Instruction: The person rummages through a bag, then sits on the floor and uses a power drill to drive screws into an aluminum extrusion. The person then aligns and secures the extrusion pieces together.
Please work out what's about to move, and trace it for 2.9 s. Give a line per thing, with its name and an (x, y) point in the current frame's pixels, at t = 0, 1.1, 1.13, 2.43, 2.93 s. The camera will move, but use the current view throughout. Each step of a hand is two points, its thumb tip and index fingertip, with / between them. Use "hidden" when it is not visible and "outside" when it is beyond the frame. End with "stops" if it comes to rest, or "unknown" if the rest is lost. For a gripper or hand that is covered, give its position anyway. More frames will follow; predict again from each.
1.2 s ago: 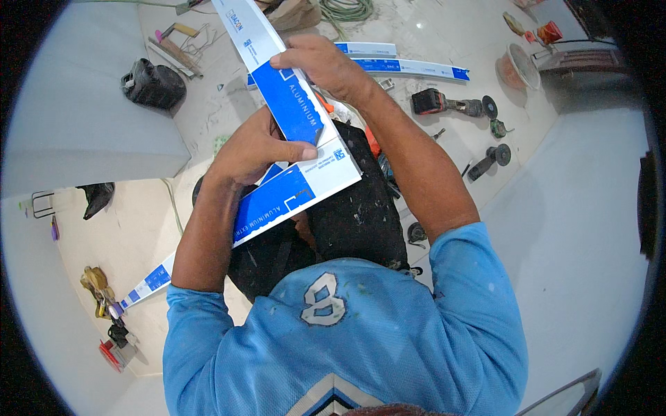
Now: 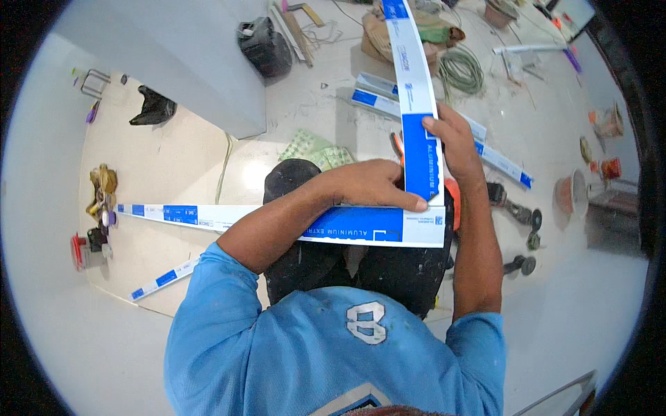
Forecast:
long blue-and-white aluminum extrusion: (317, 226) (317, 226) (323, 227) (381, 171) (382, 170)
short blue-and-white aluminum extrusion: (414, 99) (434, 111) (437, 112) (434, 102) (436, 100)
left hand: (420, 210)/(407, 199) (457, 205)/(441, 220) (458, 205)/(443, 220) (445, 146)/(440, 163) (446, 148)/(445, 159)
right hand: (423, 120)/(411, 113) (451, 138)/(446, 147) (452, 138)/(449, 146) (442, 128)/(450, 145) (453, 137)/(455, 154)

